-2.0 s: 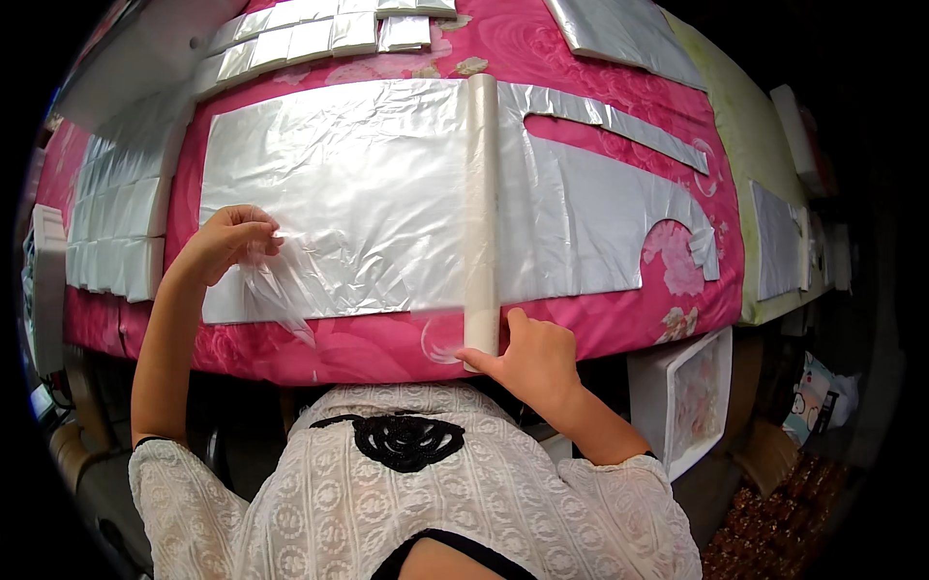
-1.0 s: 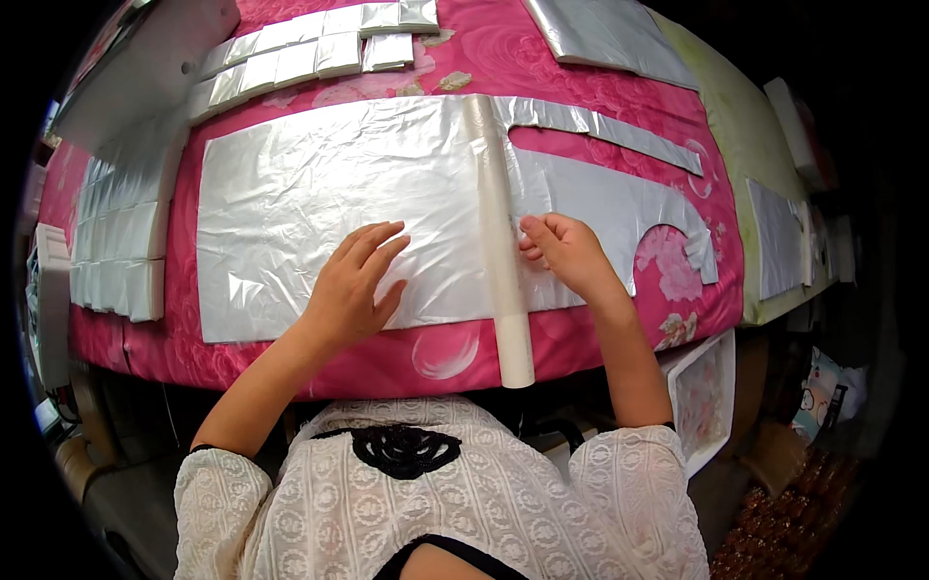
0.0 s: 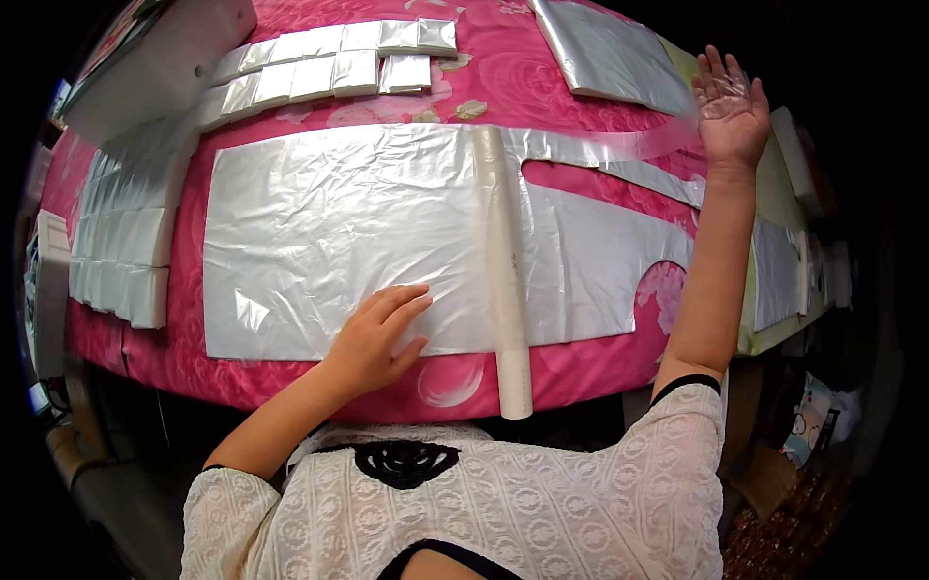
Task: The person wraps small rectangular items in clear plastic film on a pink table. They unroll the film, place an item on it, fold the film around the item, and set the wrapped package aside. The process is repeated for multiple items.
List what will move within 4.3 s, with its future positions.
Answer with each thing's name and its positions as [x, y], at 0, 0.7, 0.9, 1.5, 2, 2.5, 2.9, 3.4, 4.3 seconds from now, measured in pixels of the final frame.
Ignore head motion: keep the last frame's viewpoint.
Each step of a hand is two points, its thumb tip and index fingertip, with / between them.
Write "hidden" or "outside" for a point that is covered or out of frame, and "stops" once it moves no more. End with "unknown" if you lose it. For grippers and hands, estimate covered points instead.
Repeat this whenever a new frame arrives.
white rolling tube: [504, 267] [504, 267] [504, 267] [504, 269] [480, 274] [327, 279] [251, 277] [253, 284] [319, 261]
clear plastic apron: [428, 235] [357, 236] [315, 245] [387, 249] [380, 240] [297, 252] [246, 254] [244, 254] [283, 252]
left hand: [419, 341]/[430, 299] [374, 392]/[379, 357] [396, 373]/[406, 340] [481, 305]/[483, 249] [422, 331]/[409, 255] [238, 374]/[232, 331] [285, 402]/[242, 358] [236, 431]/[288, 380] [345, 387]/[315, 330]
right hand: [752, 80]/[723, 57] [164, 342]/[151, 271] [262, 371]/[220, 289] [499, 392]/[543, 331] [485, 340]/[468, 272] [343, 328]/[314, 288] [214, 327]/[199, 302] [217, 232]/[228, 207] [336, 306]/[325, 270]

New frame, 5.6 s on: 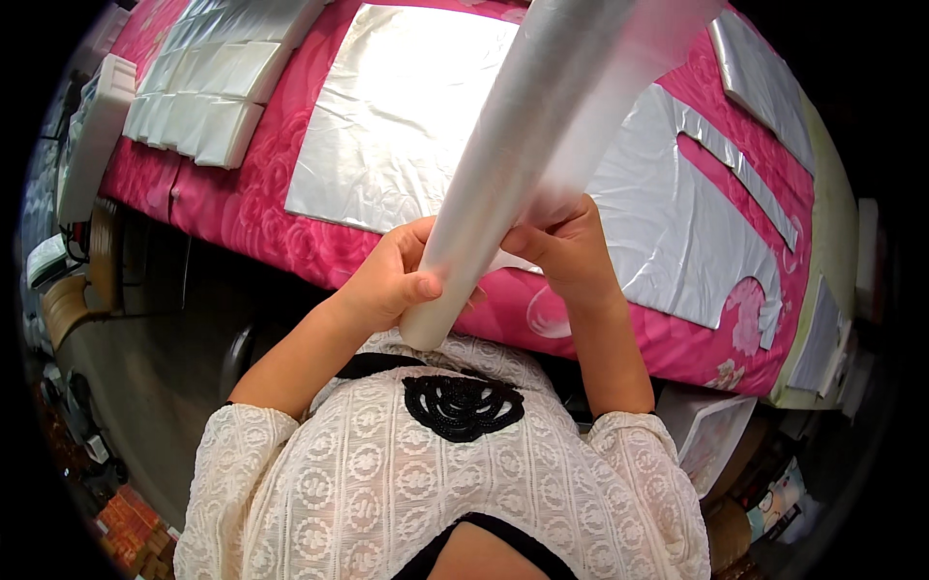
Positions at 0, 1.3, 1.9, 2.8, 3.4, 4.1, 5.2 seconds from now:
white rolling tube: [501, 145] [416, 250] [423, 246] [500, 203] [508, 196] [631, 134] [547, 72]
clear plastic apron: [552, 94] [458, 198] [468, 188] [538, 161] [541, 144] [525, 160] [514, 189]
left hand: [426, 283]/[476, 235] [392, 334]/[385, 319] [390, 335]/[387, 322] [469, 220]/[487, 171] [490, 330]/[524, 263] [493, 328]/[524, 254] [482, 306]/[501, 261]
right hand: [499, 238]/[490, 205] [558, 116]/[562, 108] [542, 105]/[545, 114] [589, 68]/[589, 73] [586, 75]/[583, 67] [651, 191]/[662, 149] [530, 236]/[509, 207]

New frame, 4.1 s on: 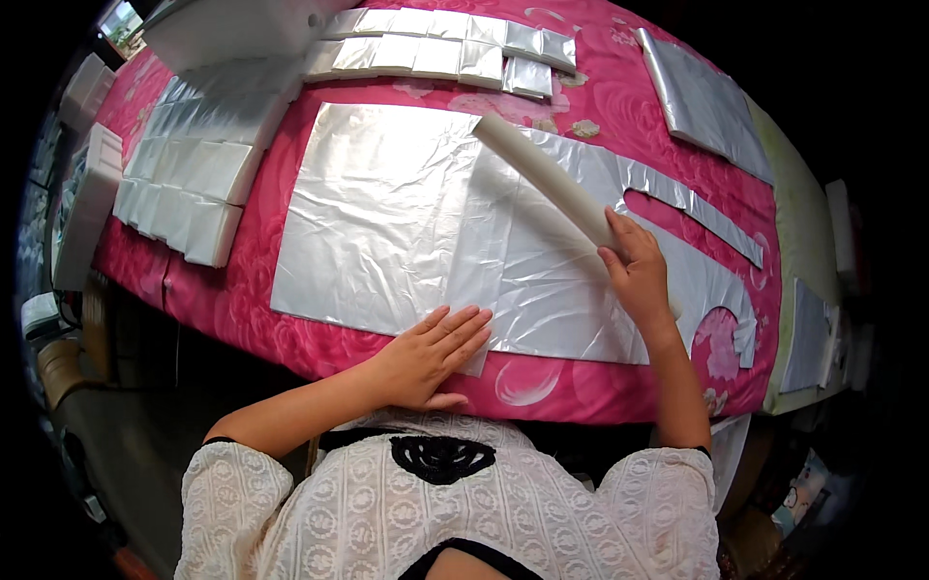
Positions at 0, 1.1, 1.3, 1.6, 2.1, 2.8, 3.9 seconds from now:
white rolling tube: [578, 203] [491, 161] stops
clear plastic apron: [480, 246] [471, 275] [472, 286] [484, 231] [481, 220] [476, 292] [483, 254]
left hand: [468, 402]/[488, 334] [453, 386]/[464, 346] [440, 358]/[467, 300] [451, 279]/[453, 238] [468, 298]/[474, 256] [452, 358]/[470, 311] [503, 317]/[472, 229]
right hand: [603, 254]/[607, 212] [492, 317]/[469, 294] [493, 309]/[476, 289] [498, 266]/[497, 267] [496, 259]/[490, 222] [499, 316]/[484, 302] [498, 261]/[502, 275]

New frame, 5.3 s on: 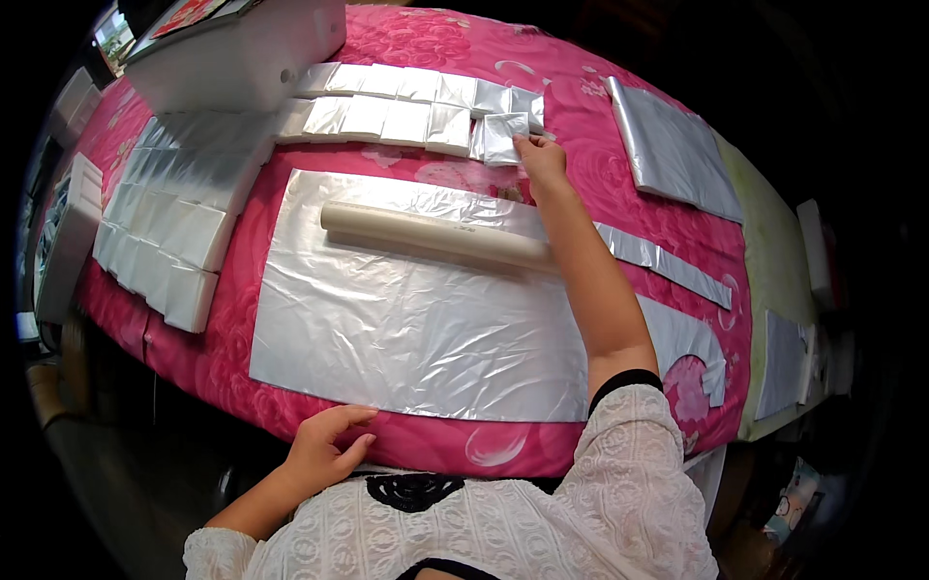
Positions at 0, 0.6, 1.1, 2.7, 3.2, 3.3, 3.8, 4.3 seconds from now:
white rolling tube: [457, 239] [456, 255] [502, 338] [530, 351] [530, 351] [530, 351] [547, 351] [561, 351]
clear plastic apron: [472, 304] [472, 304] [472, 304] [501, 383] [545, 357] [519, 343] [460, 306] [482, 322]
left hand: [369, 439]/[370, 413] [377, 416]/[385, 388] [503, 383]/[509, 315] [493, 397]/[479, 386] [452, 364]/[448, 367] [446, 360]/[440, 364] [311, 294]/[308, 288] [524, 344]/[541, 300]
right hand: [510, 137]/[512, 139] [513, 293]/[521, 253] [595, 346]/[605, 313] [507, 405]/[513, 396] [700, 391]/[707, 385] [575, 434]/[590, 425] unknown

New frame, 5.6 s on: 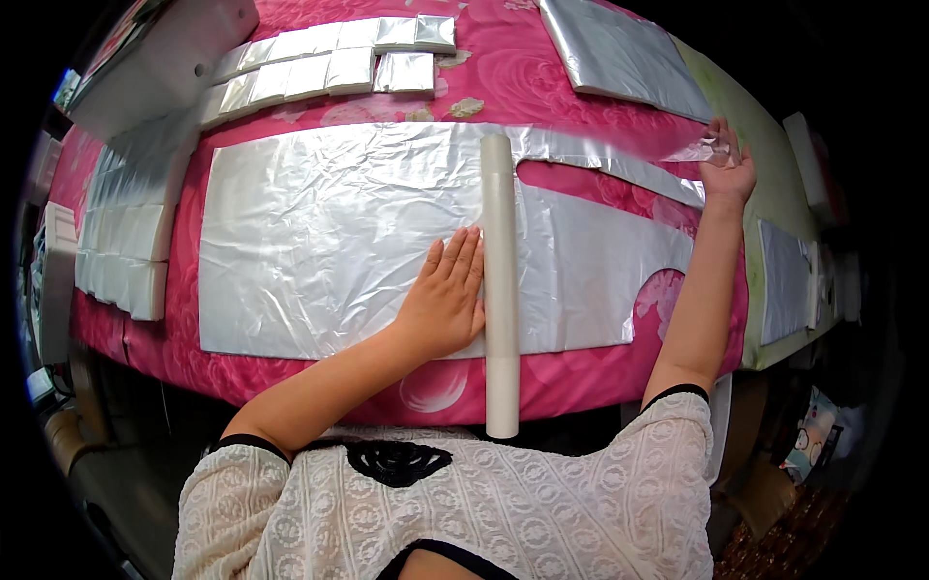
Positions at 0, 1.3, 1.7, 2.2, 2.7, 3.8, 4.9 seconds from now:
white rolling tube: [501, 280] [496, 278] [321, 280] [245, 287] [256, 291] [306, 361] [373, 383]
clear plastic apron: [428, 232] [357, 243] [267, 255] [233, 265] [241, 257] [318, 301] [412, 247]
left hand: [475, 301]/[476, 242] [447, 297]/[444, 231] [241, 341]/[228, 302] [259, 393]/[220, 356] [229, 413]/[271, 372] [272, 421]/[311, 422] [293, 433]/[295, 401]
right hand: [741, 144]/[723, 123] [494, 324]/[482, 268] [304, 407]/[273, 378] [213, 293]/[198, 266] [208, 228]/[228, 201] [389, 149]/[392, 152] [451, 134]/[453, 140]

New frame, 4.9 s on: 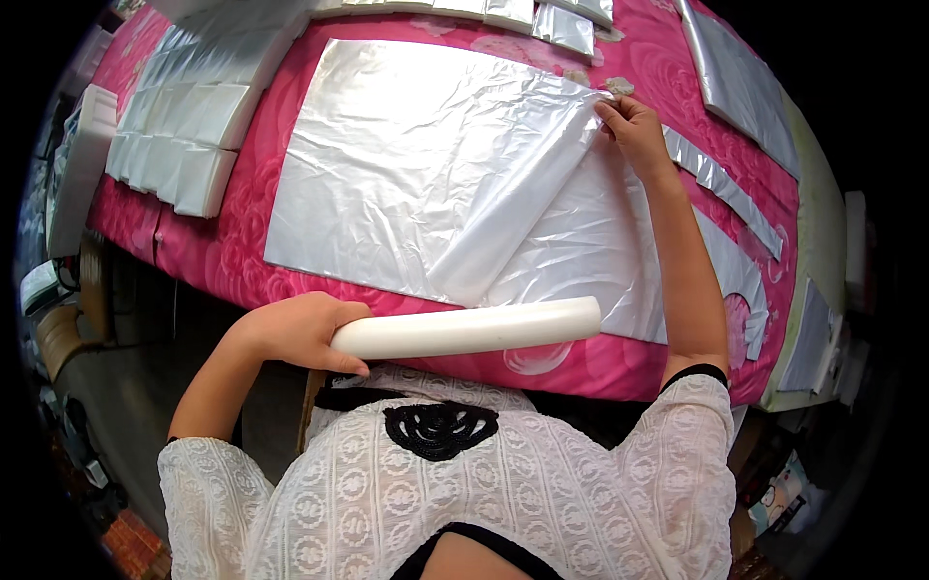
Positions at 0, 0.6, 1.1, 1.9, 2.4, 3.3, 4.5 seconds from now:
white rolling tube: [457, 332] [486, 225] [488, 222] [539, 101] stops
clear plastic apron: [523, 200] [505, 186] [490, 186] [480, 221] [483, 232] [499, 168] [483, 210]
left hand: [361, 376]/[366, 339] [464, 363]/[487, 285] [486, 377]/[494, 304] [443, 344]/[451, 332] [440, 291]/[473, 245] [484, 258]/[490, 205] [465, 223]/[444, 173]
right hand: [594, 103]/[591, 109] [543, 97]/[547, 93] [517, 245]/[502, 204] [497, 289]/[463, 258] [505, 263]/[489, 244] [514, 209]/[519, 167] [505, 214]/[515, 238]

